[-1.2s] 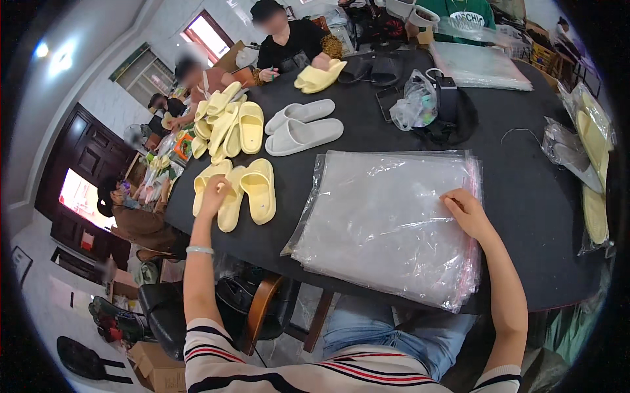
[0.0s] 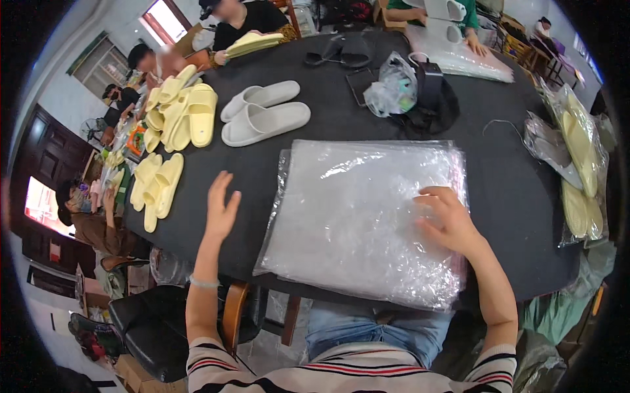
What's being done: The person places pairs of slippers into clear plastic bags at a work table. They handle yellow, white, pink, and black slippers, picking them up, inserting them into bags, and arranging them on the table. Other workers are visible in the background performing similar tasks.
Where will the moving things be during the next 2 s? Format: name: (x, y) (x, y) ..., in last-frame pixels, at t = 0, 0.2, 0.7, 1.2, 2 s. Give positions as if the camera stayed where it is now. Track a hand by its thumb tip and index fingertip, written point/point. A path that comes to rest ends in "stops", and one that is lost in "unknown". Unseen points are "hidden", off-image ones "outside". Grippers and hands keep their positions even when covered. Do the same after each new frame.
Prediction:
clear plastic bag: (362, 218) (370, 218) (377, 213) (386, 219) (379, 213)
left hand: (234, 196)/(228, 177) (296, 225)/(294, 197) (306, 223)/(300, 193) (303, 221)/(297, 192) (304, 225)/(294, 193)
right hand: (420, 226)/(419, 203) (402, 280)/(388, 230) (442, 305)/(420, 251) (451, 314)/(447, 311) (447, 195)/(449, 167)

